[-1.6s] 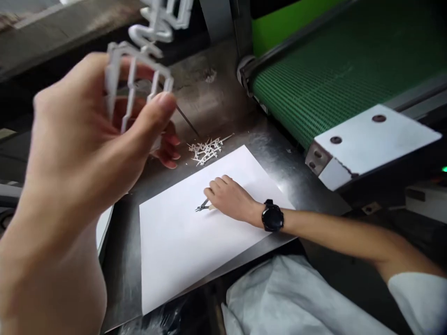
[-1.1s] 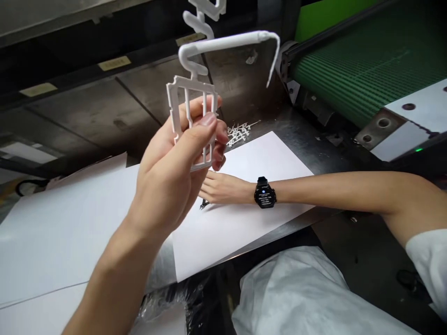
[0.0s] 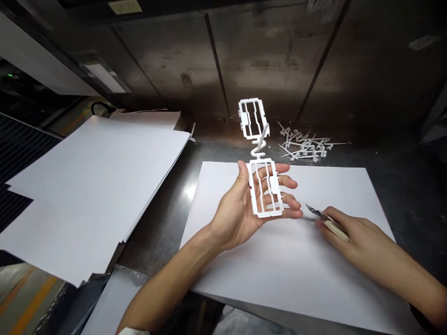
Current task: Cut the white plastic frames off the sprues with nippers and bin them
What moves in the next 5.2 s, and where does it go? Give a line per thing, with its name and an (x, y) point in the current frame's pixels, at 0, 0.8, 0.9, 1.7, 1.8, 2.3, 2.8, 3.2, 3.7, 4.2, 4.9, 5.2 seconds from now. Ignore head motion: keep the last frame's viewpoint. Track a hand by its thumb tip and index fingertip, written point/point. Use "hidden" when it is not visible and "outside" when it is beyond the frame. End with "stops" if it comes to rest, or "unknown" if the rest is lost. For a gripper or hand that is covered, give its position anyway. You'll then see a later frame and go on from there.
cream-handled nippers: (328, 222) (320, 227) (321, 226) (313, 227) (312, 225) (314, 227) (332, 215) (337, 216) (329, 218) (325, 218) (334, 230) (336, 233)
white plastic frame: (265, 188) (265, 190) (267, 192) (267, 203) (266, 200) (269, 200) (275, 204) (281, 202) (281, 206) (283, 210) stops
white plastic frame: (254, 118) (260, 118) (262, 115) (278, 122) (278, 121) (283, 123) (283, 144) (274, 143) (284, 138) (293, 142) (360, 169) (359, 177)
white plastic sprue: (259, 147) (263, 151) (264, 153) (270, 171) (270, 169) (273, 171) (277, 170) (275, 169) (280, 172) (283, 178) (314, 196) (317, 200)
left hand: (243, 160)/(292, 170) (247, 164)/(294, 174) (248, 164)/(295, 177) (255, 173)/(296, 198) (256, 172)/(294, 197) (258, 171)/(294, 201) (275, 174)/(288, 189) (259, 169)/(294, 180) (262, 170)/(297, 185) (267, 178)/(299, 194) (305, 212)/(307, 221) (303, 215)/(306, 227)
right hand: (317, 224)/(324, 231) (315, 230)/(320, 233) (314, 229)/(319, 233) (308, 227)/(312, 235) (308, 228)/(312, 235) (311, 229)/(315, 235) (320, 217)/(333, 229) (323, 216)/(334, 228) (320, 218)/(331, 229) (317, 215)/(323, 226) (317, 229)/(327, 239) (315, 231)/(326, 243)

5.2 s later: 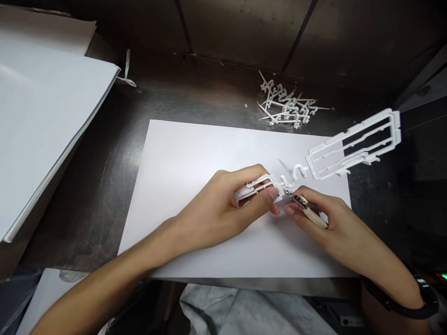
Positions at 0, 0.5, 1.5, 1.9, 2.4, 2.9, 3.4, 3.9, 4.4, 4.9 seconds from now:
cream-handled nippers: (306, 208) (306, 211) (300, 208) (301, 216) (299, 212) (301, 209) (325, 197) (338, 183) (334, 183) (329, 187)
white plastic frame: (257, 189) (259, 195) (258, 194) (261, 198) (259, 198) (259, 197) (254, 180) (245, 165) (244, 168) (231, 152)
white plastic frame: (355, 144) (352, 162) (345, 163) (343, 168) (358, 175) (377, 173) (311, 183) stops
white plastic sprue: (293, 174) (296, 183) (293, 181) (295, 186) (296, 188) (298, 188) (285, 171) stops
left hand: (277, 194)/(279, 207) (280, 196)/(286, 214) (277, 198)/(275, 210) (278, 203)/(273, 220) (276, 207)/(271, 213) (277, 206)/(271, 211) (276, 179)/(276, 173) (216, 118)/(253, 131) (214, 117)/(255, 132) (234, 154)/(229, 162)
right hand: (286, 207)/(294, 217) (285, 213)/(286, 221) (287, 209)/(296, 222) (284, 217)/(294, 236) (285, 212)/(291, 225) (296, 205)/(299, 215) (303, 191)/(319, 212) (325, 182)/(323, 178) (325, 184)/(322, 175) (318, 185)/(318, 185)

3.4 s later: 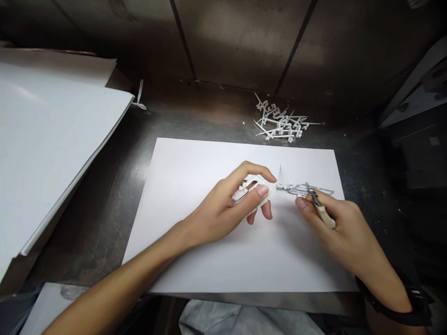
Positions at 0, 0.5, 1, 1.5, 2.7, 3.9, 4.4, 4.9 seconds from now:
cream-handled nippers: (320, 207) (332, 194) (329, 194) (324, 197) (330, 193) (334, 189) (328, 188) (326, 194)
white plastic frame: (251, 193) (243, 180) (243, 182) (231, 166) (223, 179) stops
white plastic frame: (311, 191) (311, 191) (311, 191) (311, 191) (283, 210) (279, 204) (234, 196) (235, 195)
white plastic sprue: (282, 183) (282, 183) (282, 183) (282, 183) (283, 169) (283, 163) (240, 150) (239, 154)
left hand: (271, 192)/(271, 186) (217, 140)/(250, 149) (216, 140)/(252, 149) (234, 168)/(230, 175) (284, 210)/(296, 190) (276, 196)/(293, 189) (235, 158)/(274, 185) (234, 159)/(274, 186)
right hand: (299, 202)/(316, 222) (319, 193)/(319, 188) (320, 195)/(317, 186) (313, 196)/(314, 195) (299, 201)/(302, 215) (303, 196)/(299, 204) (306, 197)/(294, 204) (305, 199)/(294, 211)

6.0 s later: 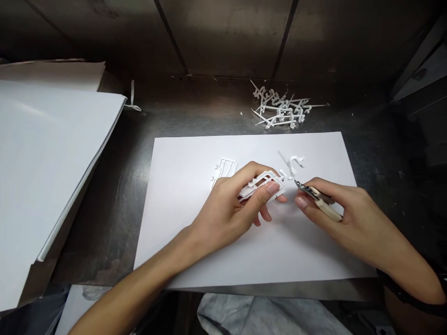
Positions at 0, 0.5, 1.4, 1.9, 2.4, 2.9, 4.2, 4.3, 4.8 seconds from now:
cream-handled nippers: (318, 199) (311, 203) (312, 206) (313, 210) (315, 206) (313, 209) (318, 193) (318, 192) (296, 199)
white plastic frame: (261, 185) (260, 189) (261, 193) (263, 197) (265, 199) (264, 199) (255, 179) (244, 172) (240, 166)
white plastic sprue: (292, 167) (298, 172) (300, 177) (304, 180) (308, 181) (304, 184) (305, 155) stops
left hand: (281, 193)/(280, 189) (282, 203)/(281, 202) (285, 204)/(283, 208) (290, 205)/(282, 216) (285, 201)/(287, 206) (285, 205)/(285, 212) (270, 175)/(279, 166) (242, 149)/(264, 139) (202, 129)/(250, 124)
right hand: (295, 201)/(305, 210) (289, 205)/(302, 215) (289, 210)/(296, 217) (290, 216)/(304, 233) (300, 206)/(306, 211) (296, 210)/(307, 220) (294, 194)/(315, 214) (296, 191)/(315, 211) (283, 200)/(301, 215)

